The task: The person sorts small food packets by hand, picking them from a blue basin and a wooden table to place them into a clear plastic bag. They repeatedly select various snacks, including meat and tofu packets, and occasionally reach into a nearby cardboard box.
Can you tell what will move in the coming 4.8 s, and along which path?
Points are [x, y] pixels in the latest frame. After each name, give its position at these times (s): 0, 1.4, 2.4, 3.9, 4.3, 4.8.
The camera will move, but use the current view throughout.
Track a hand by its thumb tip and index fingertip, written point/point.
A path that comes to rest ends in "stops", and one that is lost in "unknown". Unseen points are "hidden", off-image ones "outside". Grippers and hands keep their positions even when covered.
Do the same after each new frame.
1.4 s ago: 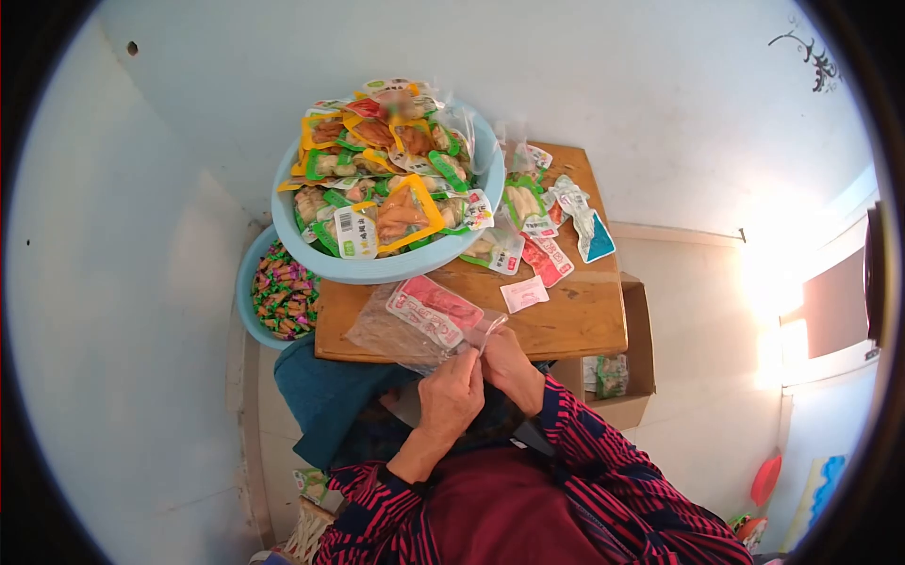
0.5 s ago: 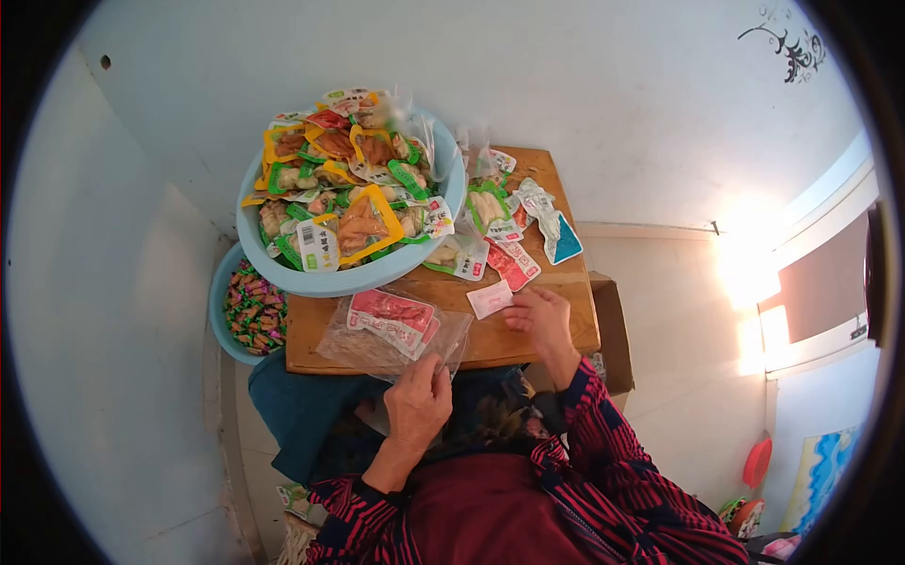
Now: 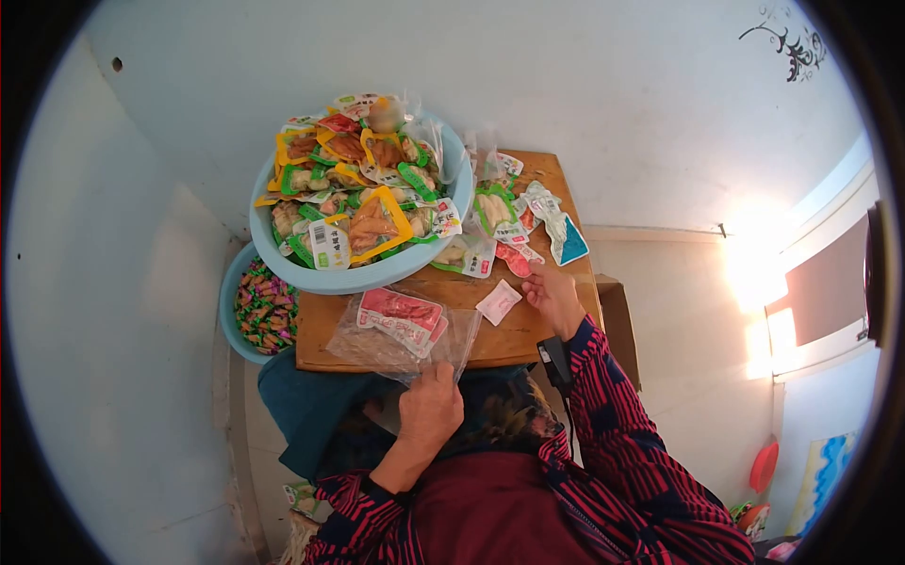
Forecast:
red and white snack packet: [519, 258] [444, 358] [381, 351] stops
red and white snack packet: [338, 124] [338, 124] [338, 124] [344, 122] [354, 112] [383, 230]
left hand: [456, 387]/[446, 376] [457, 368]/[451, 365] [449, 371]/[447, 364] [342, 122]/[338, 99] [340, 104]/[331, 109] [339, 205]/[349, 211]
right hand: [531, 262]/[529, 267] [484, 365]/[488, 369] [425, 354]/[417, 348] [510, 346]/[505, 357] [528, 344]/[520, 351] [535, 337]/[522, 325]

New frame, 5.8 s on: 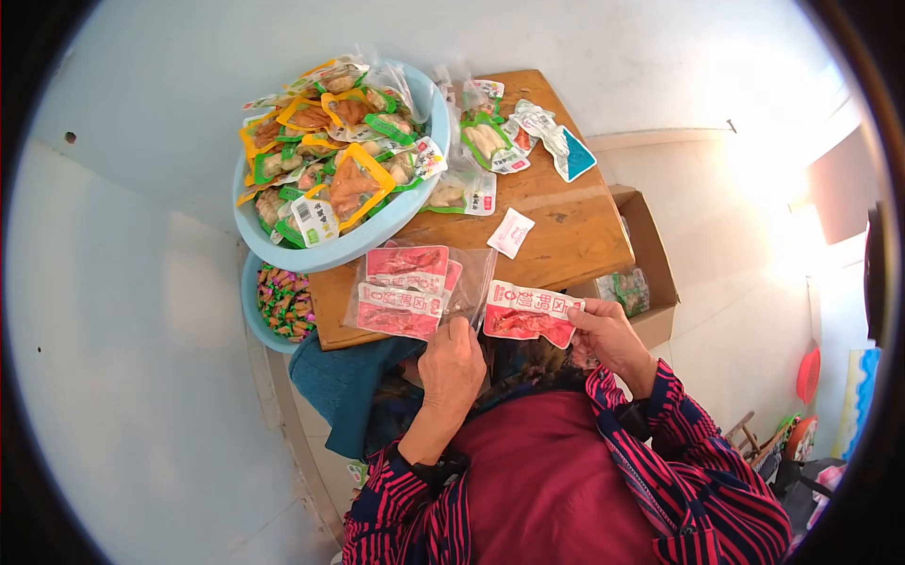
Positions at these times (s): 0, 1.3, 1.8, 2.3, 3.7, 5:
clear zip bag with red snack packets: [420, 291] [409, 296] [411, 295] [416, 295] [438, 304] [485, 288]
red and white snack packet: [399, 311] [369, 313] hidden hidden hidden hidden
red and white snack packet: [533, 314] [428, 307] [399, 307] [397, 312] hidden hidden
left hand: [474, 334]/[463, 330] [463, 332]/[459, 330] [460, 333]/[458, 330] [475, 340]/[469, 336] [351, 316]/[347, 308] [443, 286]/[436, 270]
right hand: [572, 309]/[565, 322] [461, 306]/[458, 315] [434, 311]/[435, 315] [494, 270]/[500, 255] [513, 251]/[504, 242] [502, 249]/[498, 248]

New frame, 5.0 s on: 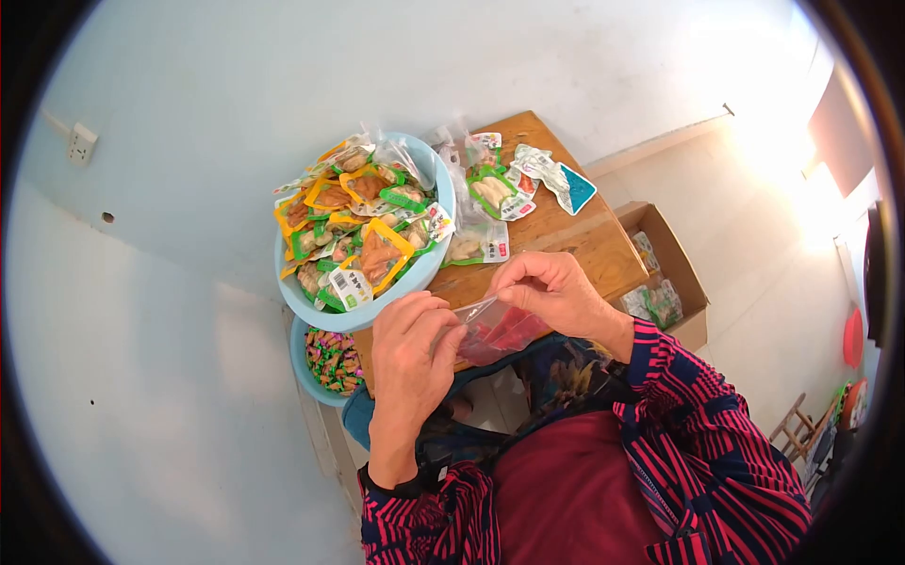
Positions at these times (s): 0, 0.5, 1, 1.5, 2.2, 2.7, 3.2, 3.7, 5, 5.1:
clear zip bag with red snack packets: [493, 328] [494, 332] [495, 330] [498, 332] [492, 327] [481, 327] [494, 344] [498, 350] [543, 398] [550, 398]
left hand: [458, 331]/[448, 319] [476, 340]/[463, 326] [467, 330]/[459, 324] [467, 321]/[465, 318] [439, 348]/[431, 343] [426, 353]/[419, 352] [482, 343]/[466, 322] [481, 350]/[471, 349] [545, 367]/[547, 374] [557, 378]/[560, 384]
right hand: [501, 293]/[499, 293] [499, 298]/[499, 297] [501, 295]/[501, 294] [500, 293]/[500, 293] [513, 283]/[517, 281] [511, 284]/[509, 287] [494, 323]/[496, 323] [502, 329]/[503, 327] [572, 395]/[563, 385] [577, 389]/[568, 377]

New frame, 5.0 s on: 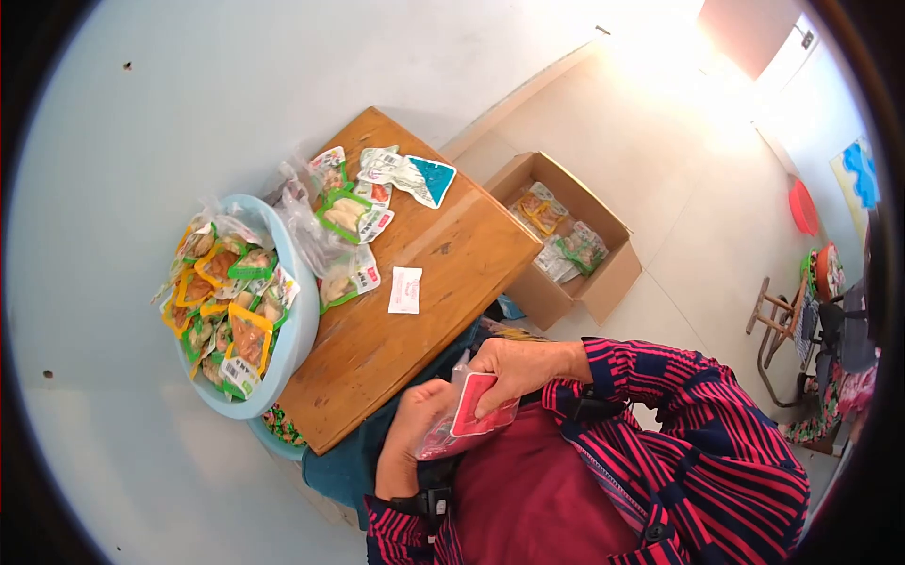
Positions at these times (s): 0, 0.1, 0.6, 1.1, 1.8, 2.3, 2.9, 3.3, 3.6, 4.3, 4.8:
clear zip bag with red snack packets: [464, 415] [474, 409] [479, 397] [589, 254] [535, 200] stops
clear empty plastic bag: [308, 237] [308, 237] [308, 237] [308, 237] [308, 237] [308, 237] [308, 237] [308, 237] [306, 235] [357, 342] [345, 395]
clear empty plastic bag: [294, 198] [294, 198] [294, 198] [294, 198] [294, 198] [294, 198] [294, 198] [294, 198] [294, 198] [339, 260] [346, 253]
left hand: [451, 387]/[456, 393] [470, 391]/[477, 395] [489, 378]/[502, 379] [489, 358]/[496, 371] [447, 376]/[457, 383] [433, 372]/[443, 379] [357, 344]/[359, 338] [355, 282]/[331, 259] [339, 275]/[335, 274] [376, 396]/[368, 386] [358, 444]/[354, 434]
right hand: [478, 419]/[467, 410] [488, 405]/[476, 392] [513, 388]/[491, 375] [609, 265]/[599, 255] [580, 219]/[581, 221] [556, 212]/[553, 206] [447, 250]/[442, 239] [448, 250]/[442, 240] [450, 249]/[446, 237] [443, 262]/[441, 236] [379, 285]/[352, 268]

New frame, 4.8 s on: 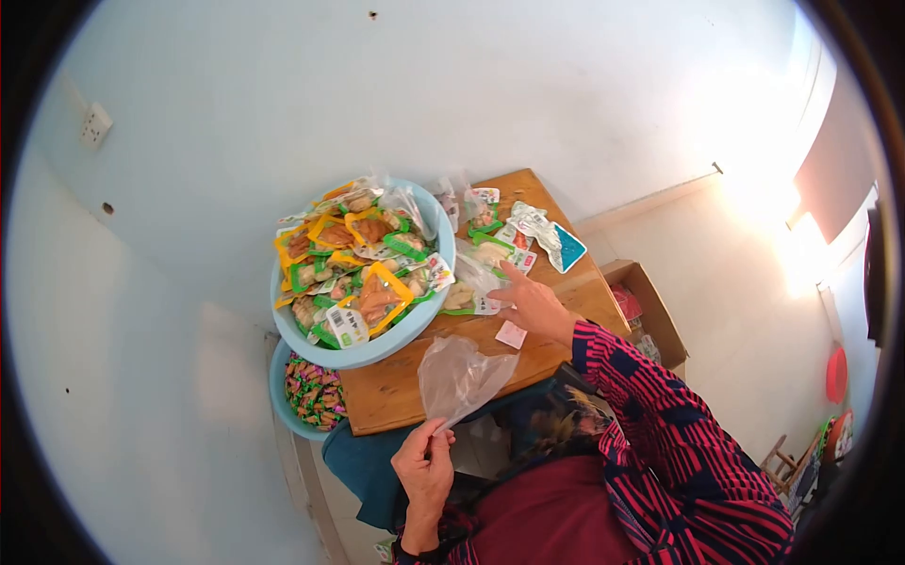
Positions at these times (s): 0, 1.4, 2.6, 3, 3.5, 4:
clear empty plastic bag: [461, 380] [461, 398] hidden [464, 388] [449, 387] [439, 391]
clear empty plastic bag: [478, 275] [602, 229] hidden [464, 155] [448, 182] [464, 206]
left hand: [439, 429]/[440, 419] [434, 434]/[418, 415] unknown
right hand: [505, 311]/[490, 288] [627, 274]/[626, 265] unknown

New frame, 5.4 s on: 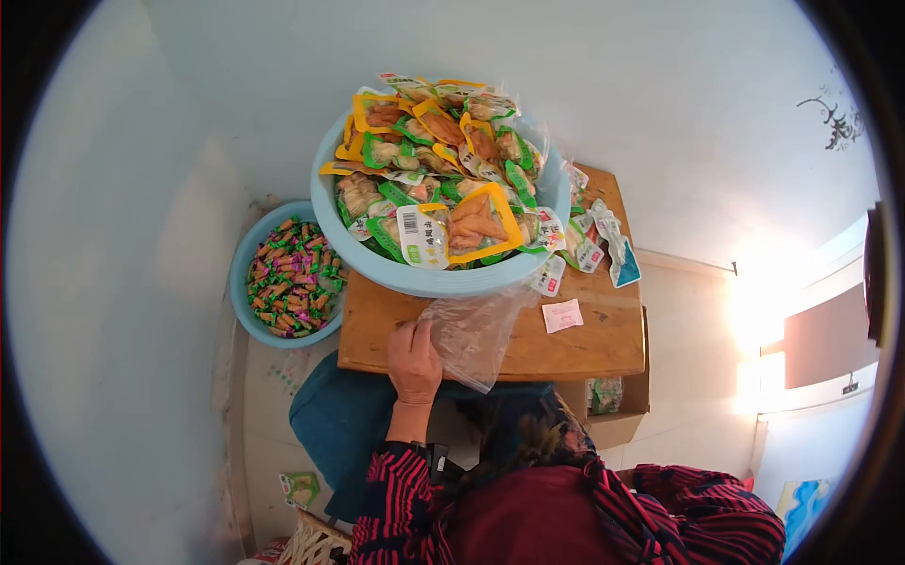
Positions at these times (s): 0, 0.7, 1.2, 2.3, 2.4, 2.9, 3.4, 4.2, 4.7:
clear empty plastic bag: [474, 335] [479, 332] [477, 330] [475, 330] [474, 332] [475, 328] [476, 328] [500, 374] [478, 362]
left hand: [426, 334]/[428, 320] [426, 333]/[429, 319] [427, 330]/[431, 317] [427, 332]/[429, 319] [427, 332]/[430, 319] [426, 331]/[430, 319] [427, 332]/[431, 320] [454, 380]/[431, 354] [439, 403]/[440, 397]
right hand: [595, 470]/[582, 465] [594, 482]/[580, 475] [584, 494]/[571, 484] [584, 511]/[572, 497] [581, 516]/[569, 501] [572, 525]/[562, 506] [611, 496]/[602, 484] [524, 314]/[527, 296] [528, 294]/[529, 311]

